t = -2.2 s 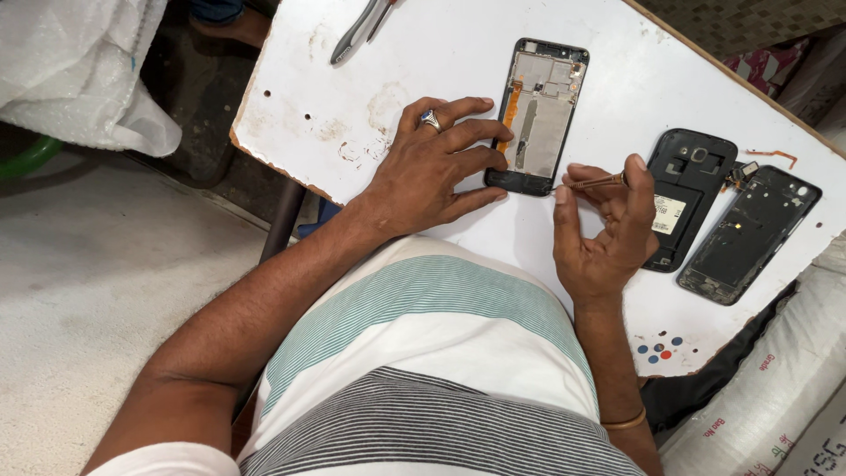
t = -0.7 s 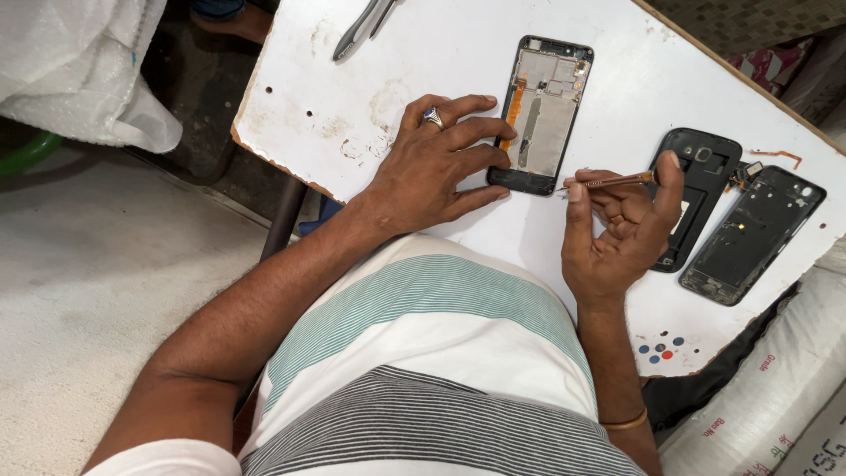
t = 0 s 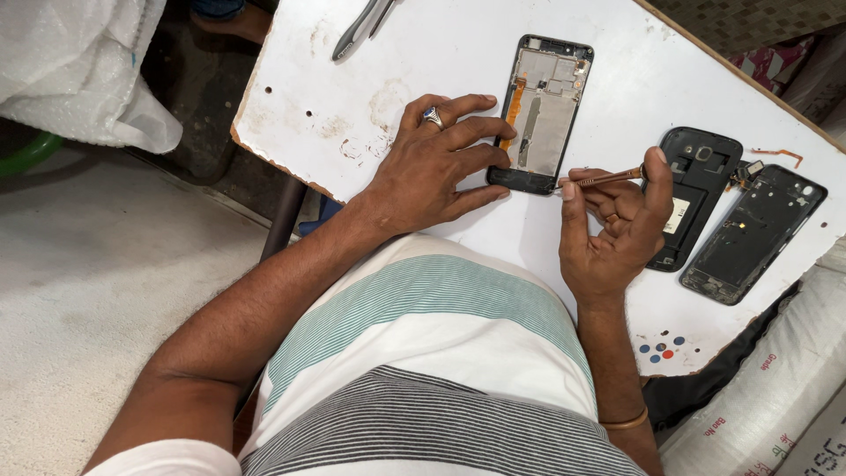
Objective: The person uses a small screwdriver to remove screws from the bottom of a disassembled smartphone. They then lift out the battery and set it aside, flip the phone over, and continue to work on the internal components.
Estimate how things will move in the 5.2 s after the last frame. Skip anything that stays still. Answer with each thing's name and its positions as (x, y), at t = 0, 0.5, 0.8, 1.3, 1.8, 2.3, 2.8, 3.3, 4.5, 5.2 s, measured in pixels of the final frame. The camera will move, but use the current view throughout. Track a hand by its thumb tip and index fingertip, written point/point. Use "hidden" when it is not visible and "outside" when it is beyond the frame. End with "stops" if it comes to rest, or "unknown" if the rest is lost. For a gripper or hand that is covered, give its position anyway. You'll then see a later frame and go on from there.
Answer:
copper precision screwdriver: (604, 178) (605, 179) (601, 180) (598, 182) (600, 182) (600, 181) (597, 180) (590, 181) (602, 176) (629, 177)
right hand: (574, 184)/(650, 157) (575, 183)/(651, 157) (571, 186)/(642, 159) (568, 187)/(641, 155) (567, 187)/(644, 156) (568, 184)/(645, 152) (564, 186)/(642, 153) (558, 188)/(632, 158) (573, 185)/(651, 155) (599, 182)/(691, 166)

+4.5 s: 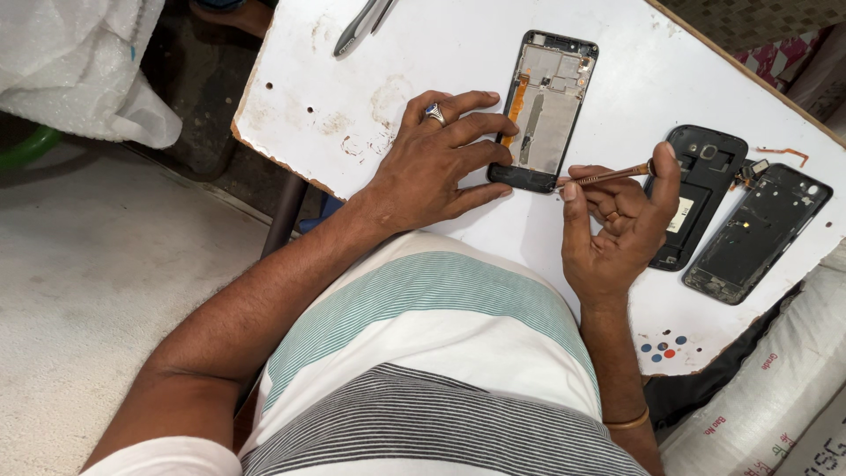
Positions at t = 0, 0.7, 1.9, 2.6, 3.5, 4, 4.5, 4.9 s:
opened smartphone frame with orange flex cable: (543, 111) (543, 113) (541, 113) (540, 128) (526, 130) stops
copper precision screwdriver: (608, 176) (636, 177) (607, 174) (617, 167) (627, 165) (616, 164) (602, 173) (597, 179)
black speaker module with yellow patch: (522, 178) (522, 178) (524, 179) (532, 176) (551, 179) (539, 178) (527, 181) (527, 181)
left hand: (505, 196)/(499, 168) (505, 197)/(498, 168) (508, 194)/(496, 168) (508, 176)/(499, 168) outside (314, 95)/(314, 96) (347, 94)/(348, 95) (360, 85)/(362, 86)
right hand: (578, 184)/(659, 155) (605, 182)/(700, 167) (577, 185)/(570, 163) (571, 184)/(575, 163) (594, 185)/(587, 186) (583, 185)/(578, 188) (564, 189)/(568, 191) (565, 193)/(566, 193)

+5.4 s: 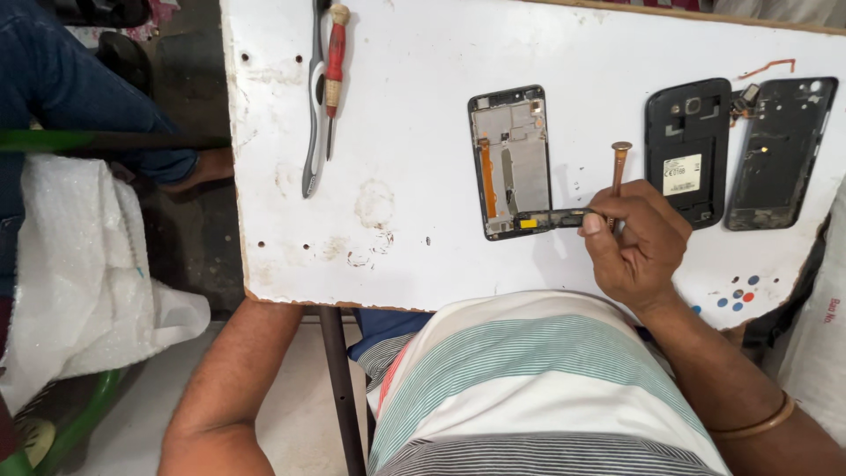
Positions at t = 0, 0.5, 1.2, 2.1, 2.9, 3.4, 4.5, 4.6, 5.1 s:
copper precision screwdriver: (617, 182) (647, 176) (665, 181) (738, 221) (672, 223) (645, 178) (592, 151) (593, 152) (626, 128)
black speaker module with yellow patch: (551, 219) (586, 203) (628, 210) (711, 250) (633, 264) (637, 285) stops
left hand: (348, 177)/(350, 175) (344, 183)/(346, 180) (346, 191)/(348, 188) (306, 89)/(268, 64) (442, 169)/(429, 137) (499, 155)/(493, 143) (474, 154)/(477, 137) (462, 147)/(470, 119) (495, 114)/(486, 82)
right hand: (594, 214)/(595, 213) (617, 203)/(619, 203) (637, 211)/(636, 210) (720, 241)/(704, 242) (639, 247)/(646, 237) (604, 219)/(613, 203) (546, 202)/(562, 168) (549, 198)/(562, 168) (587, 160)/(592, 146)

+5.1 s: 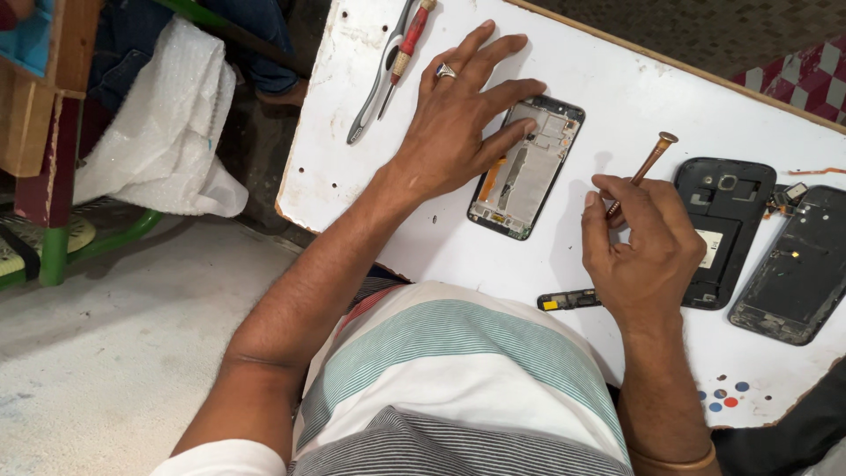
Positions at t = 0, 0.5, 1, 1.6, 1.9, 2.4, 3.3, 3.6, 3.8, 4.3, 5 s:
opened smartphone frame with orange flex cable: (526, 167) (516, 175) (527, 202) (523, 195) (525, 191) (526, 194) (543, 213) (544, 217) (548, 222) (551, 229) (549, 229)
copper precision screwdriver: (637, 176) (580, 195) (583, 196) (590, 189) (601, 188) (609, 188) (642, 168) (642, 169) (640, 170) (647, 168) (640, 168)
left hand: (526, 127)/(530, 97) (501, 120)/(502, 102) (495, 139)/(512, 124) (498, 216)/(522, 118) (509, 178)/(524, 128) (508, 179)/(527, 137) (519, 207)/(542, 175) (524, 209)/(540, 188) (531, 215)/(542, 199) (523, 230)/(545, 198) (532, 221)/(539, 204)
right hand: (591, 194)/(598, 182) (531, 218)/(558, 209) (549, 209)/(561, 209) (550, 204)/(564, 205) (553, 206)/(570, 203) (552, 212)/(573, 202) (592, 203)/(604, 169) (575, 211)/(599, 167) (559, 215)/(593, 167) (576, 209)/(597, 188) (575, 209)/(597, 186)

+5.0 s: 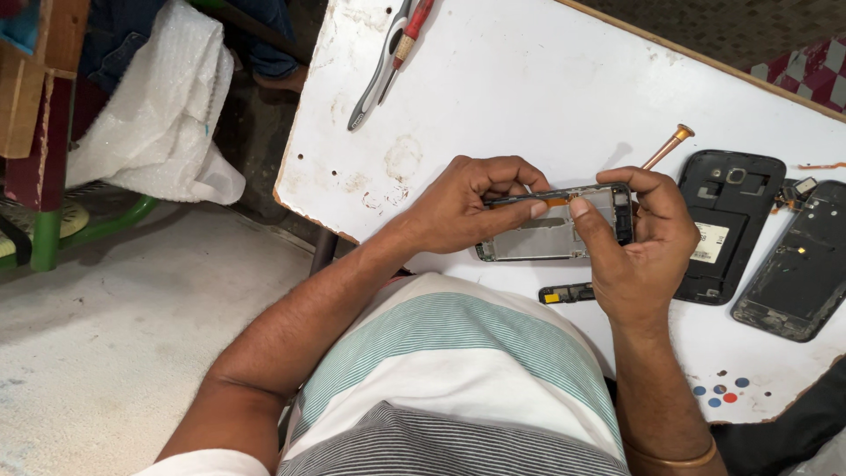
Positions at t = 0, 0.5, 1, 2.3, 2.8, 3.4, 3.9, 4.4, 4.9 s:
opened smartphone frame with orange flex cable: (555, 223) (581, 215) (588, 211) (565, 223) (562, 203) (562, 185) (563, 202) (560, 206) (581, 204)
copper precision screwdriver: (650, 163) (703, 155) (705, 156) (646, 158) (647, 157) (651, 159) (660, 160) (648, 152) (650, 157)
left hand: (538, 215)/(545, 198) (549, 213)/(564, 185) (550, 223)/(568, 187) (550, 216)/(556, 207) (542, 190)/(543, 190) (531, 177)/(537, 178) (536, 198)/(511, 214) (529, 166)/(545, 182) (527, 184)/(558, 173)
right hand: (582, 203)/(606, 181) (585, 196)/(647, 148) (588, 206)/(641, 172) (570, 206)/(599, 181) (587, 200)/(603, 158) (585, 202)/(608, 162) (600, 198)/(624, 154) (576, 206)/(619, 142) (551, 221)/(609, 148)

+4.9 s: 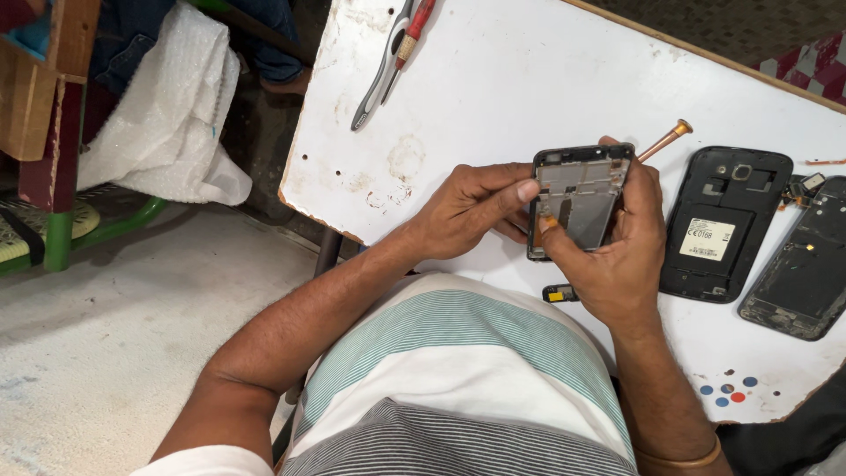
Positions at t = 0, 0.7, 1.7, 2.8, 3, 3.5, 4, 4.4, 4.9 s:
opened smartphone frame with orange flex cable: (578, 204) (576, 211) (572, 213) (569, 213) (575, 210) (587, 203) (570, 210) (560, 208) (550, 206)
copper precision screwdriver: (645, 156) (642, 155) (634, 157) (619, 157) (626, 154) (653, 141) (632, 150) (622, 151) (619, 148)
left hand: (523, 184)/(555, 173) (528, 192)/(555, 181) (532, 201)/(535, 212) (533, 201)/(517, 219) (531, 193)/(534, 209) (536, 222)/(555, 175) (533, 205)/(540, 198) (531, 193)/(527, 198) (524, 186)/(524, 193)
right hand: (547, 221)/(605, 148) (544, 206)/(591, 160) (541, 205)/(585, 169) (536, 210)/(569, 185) (545, 207)/(572, 179) (591, 195)/(601, 171) (583, 209)/(584, 187) (573, 211)/(579, 183) (577, 204)/(575, 173)

